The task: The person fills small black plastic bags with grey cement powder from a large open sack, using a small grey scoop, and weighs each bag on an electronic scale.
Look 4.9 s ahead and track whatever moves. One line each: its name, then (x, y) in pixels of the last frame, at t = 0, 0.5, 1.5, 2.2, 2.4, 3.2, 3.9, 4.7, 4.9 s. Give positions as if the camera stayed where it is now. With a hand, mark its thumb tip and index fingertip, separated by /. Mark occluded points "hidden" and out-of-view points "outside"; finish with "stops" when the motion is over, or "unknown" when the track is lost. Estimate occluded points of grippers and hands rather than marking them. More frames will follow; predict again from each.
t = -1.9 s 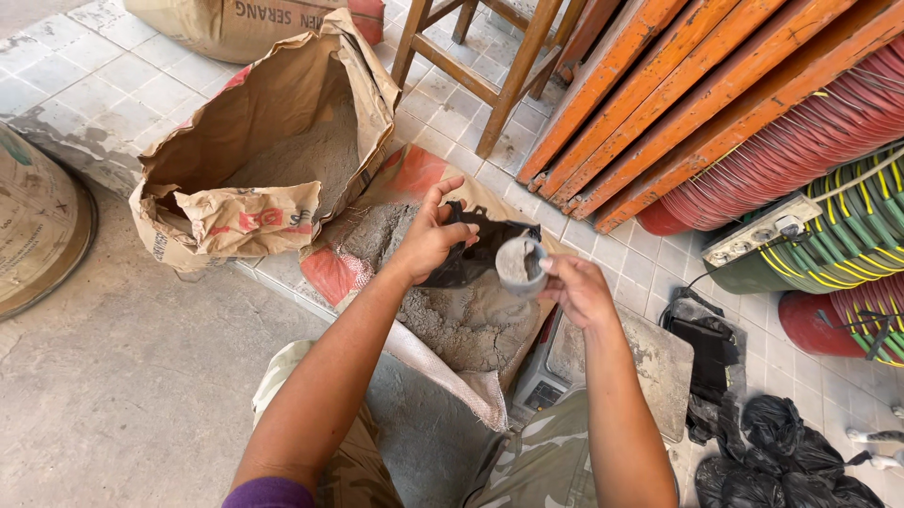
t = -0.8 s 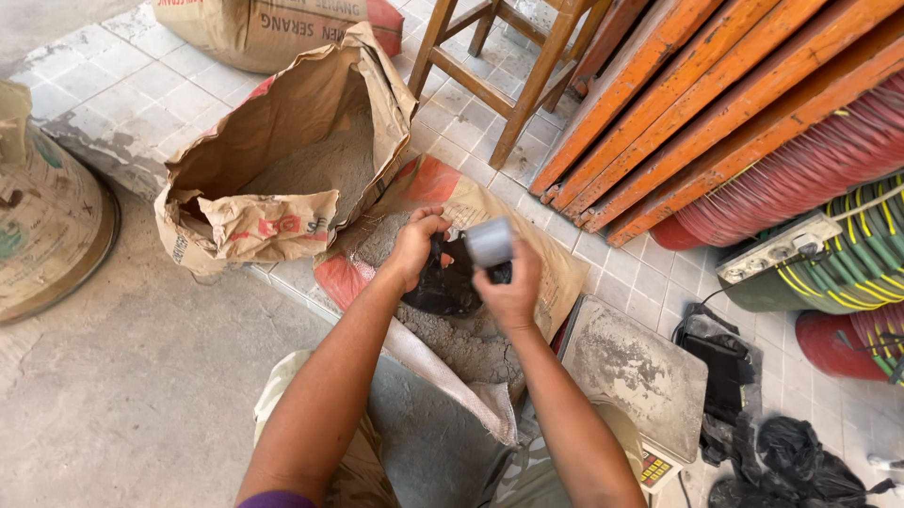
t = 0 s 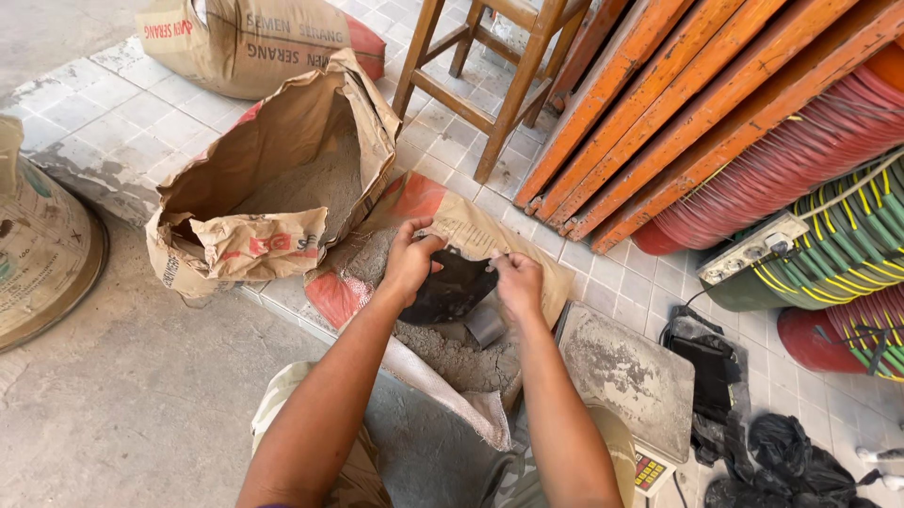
small black plastic bag: (449, 286) (480, 272) (669, 374) (645, 381) (641, 381) (647, 378) (491, 301) (426, 293) (432, 288)
small grey scoop: (484, 325) (484, 325) (484, 325) (484, 325) (484, 325) (484, 325) (480, 314) (474, 301) (506, 291)
left hand: (444, 237)/(434, 222) (469, 234)/(460, 206) (676, 345)/(678, 315) (651, 359)/(635, 326) (641, 352)/(622, 321) (650, 336)/(649, 320) (502, 251)/(489, 211) (423, 252)/(408, 225) (426, 261)/(412, 233)
right hand: (493, 254)/(491, 266) (532, 242)/(525, 250) (719, 378)/(727, 371) (678, 386)/(682, 392) (672, 377)/(676, 383) (687, 371)/(685, 373) (559, 277)/(560, 279) (464, 330)/(491, 300) (499, 296)/(508, 281)

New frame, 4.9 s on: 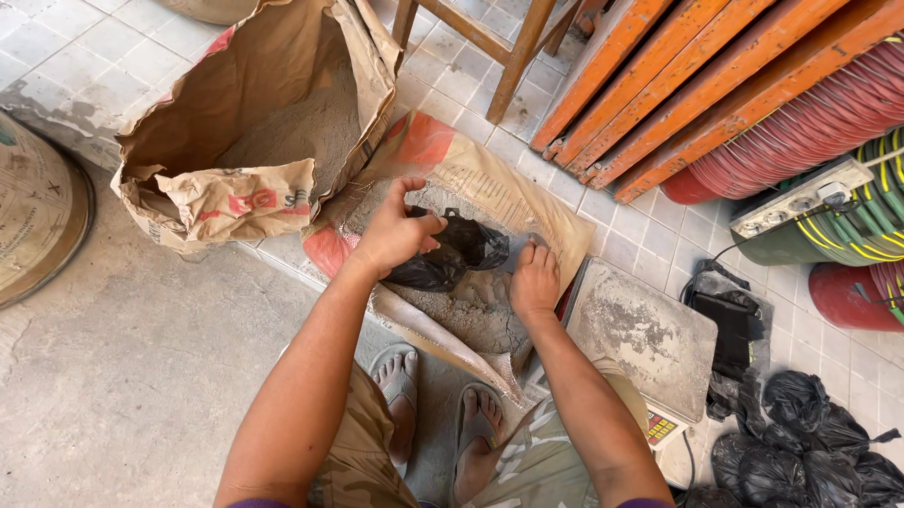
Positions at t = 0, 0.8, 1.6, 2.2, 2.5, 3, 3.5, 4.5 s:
small black plastic bag: (446, 253) (450, 260) (447, 258) (416, 264) (412, 257) (432, 258) stops
small grey scoop: (527, 251) hidden (520, 243) (429, 226) (460, 234) (507, 246) (478, 292) (478, 292)
left hand: (439, 223)/(423, 189) (435, 225)/(413, 192) (433, 213)/(403, 186) (417, 193)/(390, 174) (406, 188)/(378, 171) (412, 191)/(387, 174) (418, 195)/(398, 178) (426, 206)/(412, 189)
right hand: (519, 256)/(530, 240) (461, 290)/(486, 272) (536, 237)/(538, 232) (428, 261)/(440, 210) (429, 260)/(413, 242) (482, 261)/(524, 239) (455, 255)/(447, 236) (475, 253)/(480, 241)

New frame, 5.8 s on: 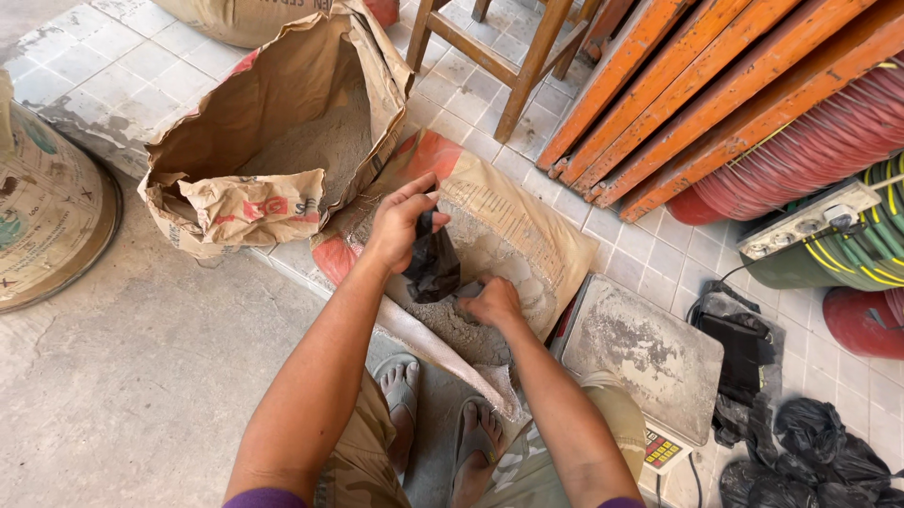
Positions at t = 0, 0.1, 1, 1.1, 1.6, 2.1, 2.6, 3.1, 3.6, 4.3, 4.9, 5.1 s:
small black plastic bag: (432, 261) (440, 263) (453, 263) (440, 269) (433, 268) (450, 258) (454, 257) (623, 288) (686, 358) (662, 358) stops
small grey scoop: (469, 294) (469, 294) (507, 226) (490, 224) (477, 220) (494, 291) (485, 294) stops
left hand: (435, 196)/(433, 175) (444, 197)/(440, 174) (456, 214)/(440, 174) (453, 215)/(439, 176) (446, 220)/(427, 182) (439, 219)/(421, 186) (453, 206)/(440, 174) (633, 233)/(638, 195) (701, 319)/(704, 289) (676, 337)/(653, 300) (681, 334)/(660, 299) (667, 329)/(653, 316)
right hand: (459, 305)/(477, 285) (454, 301)/(471, 289) (518, 225)/(536, 207) (479, 238)/(508, 210) (473, 249)/(491, 216) (501, 285)/(511, 267) (494, 221)/(494, 231) (694, 271)/(688, 277) (751, 356)/(753, 360) (701, 361)/(705, 369) (690, 353)/(693, 358) (700, 350)/(699, 352)

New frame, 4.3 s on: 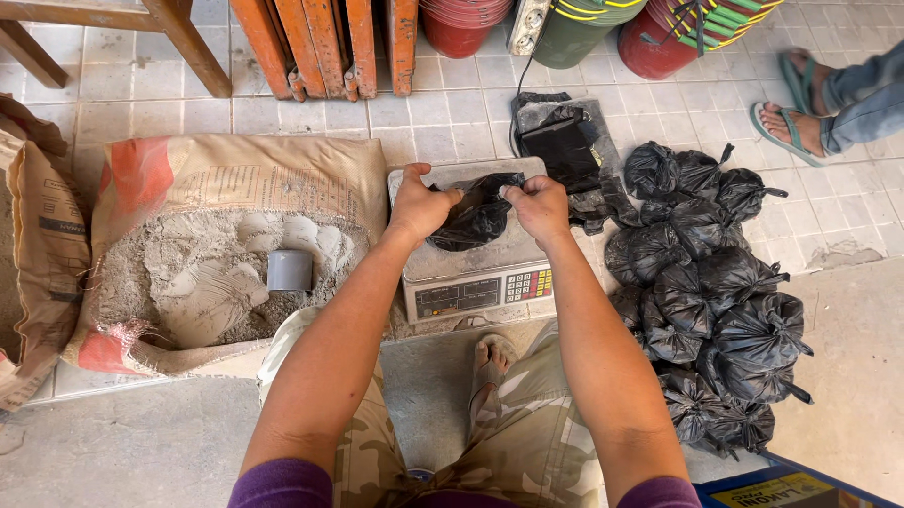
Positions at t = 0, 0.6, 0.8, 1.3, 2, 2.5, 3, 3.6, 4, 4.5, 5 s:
small black plastic bag: (472, 214) (467, 214) (466, 213) (308, 223) (153, 287) (151, 293) (127, 327) (126, 309) (134, 324) (147, 303) (154, 281)
small grey scoop: (290, 271) (290, 271) (290, 271) (290, 271) (276, 257) (236, 218) (151, 271) (162, 276) (169, 279) (288, 270) (285, 277)
left hand: (459, 191)/(428, 169) (448, 192)/(419, 168) (440, 193)/(431, 186) (247, 168)/(234, 157) (106, 298)/(83, 288) (104, 309)/(54, 289) (74, 308)/(52, 288) (80, 302)/(71, 275) (29, 296)/(35, 281) (23, 280)/(34, 268) (27, 259)/(19, 228)
right hand: (507, 191)/(517, 195) (494, 191)/(501, 193) (499, 183)/(500, 185) (360, 145)/(363, 150) (277, 280)/(269, 243) (236, 253)/(217, 243) (131, 314)/(148, 257) (146, 299)/(181, 288) (164, 258)/(178, 256) (272, 267)/(290, 257) (196, 220)/(200, 227)

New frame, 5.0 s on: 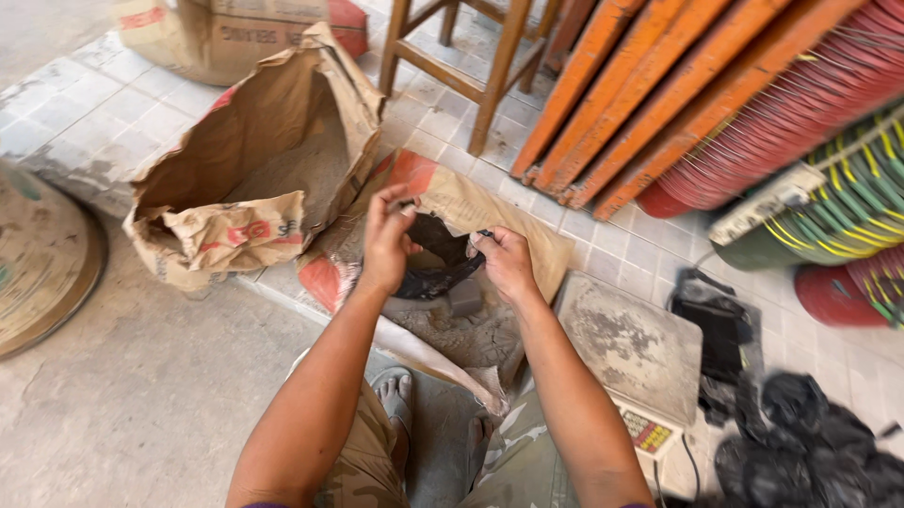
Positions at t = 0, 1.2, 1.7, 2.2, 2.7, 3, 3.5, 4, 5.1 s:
small black plastic bag: (435, 258) (669, 343) (669, 342) (669, 340) (660, 345) (661, 346) (650, 341) (665, 353) (673, 353)
left hand: (408, 209)/(403, 187) (659, 325)/(648, 291) (661, 321)/(644, 292) (664, 325)/(648, 295) (671, 338)/(665, 335) (657, 340)/(646, 339) (655, 326)/(636, 321) (649, 342)/(638, 342) (700, 343)/(659, 277)
right hand: (474, 234)/(472, 240) (702, 344)/(707, 350) (688, 328)/(696, 338) (676, 329)/(689, 334) (665, 336)/(659, 332) (660, 346)/(656, 332) (627, 355)/(625, 351) (685, 371)/(694, 369) (703, 335)/(747, 323)

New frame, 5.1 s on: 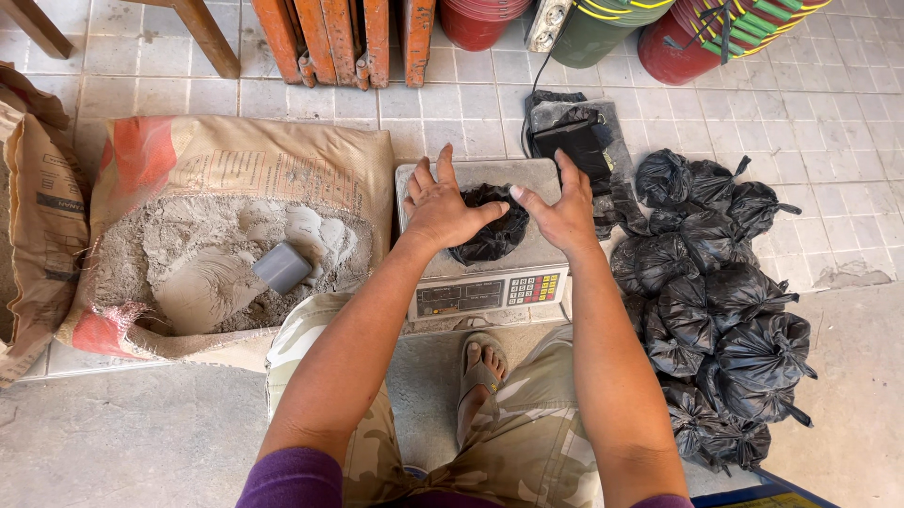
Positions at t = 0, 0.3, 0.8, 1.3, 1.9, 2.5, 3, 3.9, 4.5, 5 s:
small black plastic bag: (489, 226) (481, 227) (289, 260) (143, 309) (113, 312) (137, 294) (73, 341) (75, 339) (77, 359) (76, 360)
small grey scoop: (282, 267) (282, 267) hidden hidden (249, 268) (231, 242) (135, 250) (131, 271) (128, 284) (134, 274)
left hand: (507, 205)/(446, 145) (478, 191)/(470, 200) (247, 181)/(258, 184) (71, 269)/(94, 265) (69, 264)/(79, 252) (90, 249)/(94, 232) (74, 294)/(99, 279) (98, 347)/(116, 328) (81, 337)/(100, 329) (76, 335)/(101, 325)
right hand: (513, 190)/(558, 151) (509, 210)/(517, 208) (377, 168)/(381, 185) (240, 234)/(238, 220) (246, 294)/(264, 252) (265, 264)/(215, 240) (160, 260)/(156, 197) (130, 311)/(165, 282) (149, 305)/(132, 246) (169, 295)/(136, 240)

